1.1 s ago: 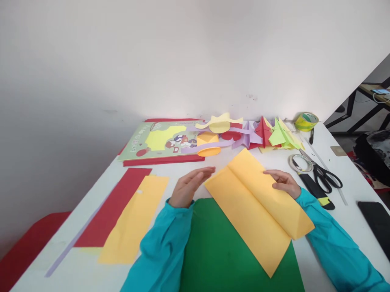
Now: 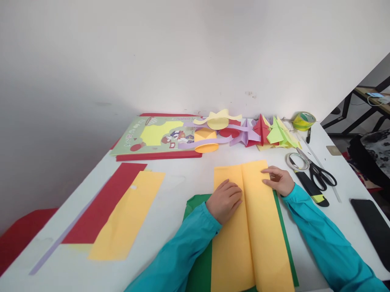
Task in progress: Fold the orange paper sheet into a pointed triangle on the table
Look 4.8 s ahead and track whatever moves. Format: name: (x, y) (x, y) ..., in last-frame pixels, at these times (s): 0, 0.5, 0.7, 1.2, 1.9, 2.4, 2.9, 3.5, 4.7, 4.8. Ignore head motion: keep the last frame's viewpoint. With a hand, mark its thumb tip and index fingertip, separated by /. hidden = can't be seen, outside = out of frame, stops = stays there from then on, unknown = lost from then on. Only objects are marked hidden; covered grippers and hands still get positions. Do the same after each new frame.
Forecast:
orange paper sheet with center crease: (250, 223) (252, 221) (252, 221) (246, 211) (247, 211) (247, 212) (247, 213) stops
left hand: (241, 200)/(244, 198) (257, 213)/(256, 193) (258, 205)/(256, 192) (247, 193)/(245, 181) (244, 193)/(244, 175) (245, 193)/(245, 175) (244, 192)/(244, 175) (245, 197)/(244, 180) (238, 200)/(246, 194) (238, 200)/(245, 194)
right hand: (262, 180)/(261, 173) (264, 174)/(261, 166) (262, 172)/(256, 162) (255, 178)/(247, 169) (251, 187)/(242, 182) (251, 188)/(243, 184) (248, 192)/(243, 184) stops

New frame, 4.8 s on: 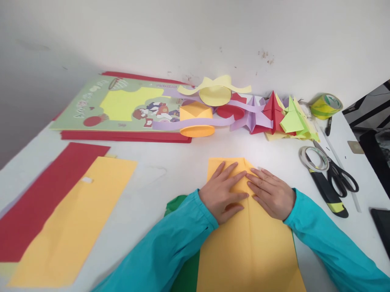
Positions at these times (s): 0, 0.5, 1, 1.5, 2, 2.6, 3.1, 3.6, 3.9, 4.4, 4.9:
left hand: (239, 204)/(248, 196) (239, 205)/(250, 195) (237, 206)/(248, 193) (238, 206)/(249, 194) (238, 206)/(249, 194) (239, 206)/(249, 195) (240, 203)/(246, 192) (219, 167)/(211, 160) (225, 169)/(206, 145) (226, 170)/(218, 153) (234, 194)/(250, 184)

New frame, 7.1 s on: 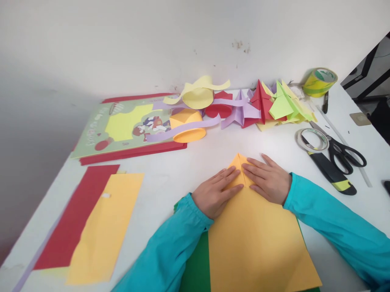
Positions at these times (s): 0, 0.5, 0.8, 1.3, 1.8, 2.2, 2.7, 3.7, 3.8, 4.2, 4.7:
left hand: (231, 194)/(246, 186) (232, 189)/(241, 179) (234, 179)/(242, 168) (225, 167)/(227, 158) (216, 161)/(219, 157) (238, 180)/(245, 171) (238, 188)/(247, 178) (238, 192)/(248, 183) (238, 192)/(248, 183) (237, 191)/(247, 183) (236, 192)/(245, 185)

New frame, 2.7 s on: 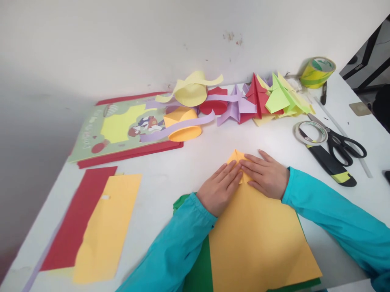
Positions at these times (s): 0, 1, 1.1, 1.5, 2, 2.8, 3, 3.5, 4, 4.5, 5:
left hand: (236, 184)/(244, 174) (236, 188)/(246, 179) (236, 188)/(246, 179) (235, 187)/(245, 179) (234, 189)/(243, 181) (233, 191)/(244, 182) (235, 191)/(245, 180) (235, 191)/(246, 182) stops

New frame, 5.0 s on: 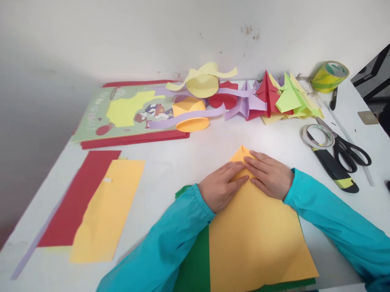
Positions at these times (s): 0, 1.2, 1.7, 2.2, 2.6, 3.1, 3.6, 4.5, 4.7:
right hand: (251, 178)/(242, 165) (251, 180)/(245, 161) (251, 179)/(245, 161) (251, 180)/(244, 162) (251, 179)/(244, 162) (251, 179)/(244, 162) (251, 179)/(245, 161) (241, 174)/(240, 153) (239, 172)/(242, 147)

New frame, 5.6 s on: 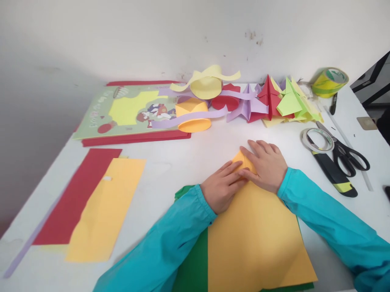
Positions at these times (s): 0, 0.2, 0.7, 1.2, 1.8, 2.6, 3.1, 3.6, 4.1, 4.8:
right hand: (239, 170)/(241, 147) (240, 168)/(243, 145) (250, 164)/(245, 148) (251, 166)/(245, 148) unknown

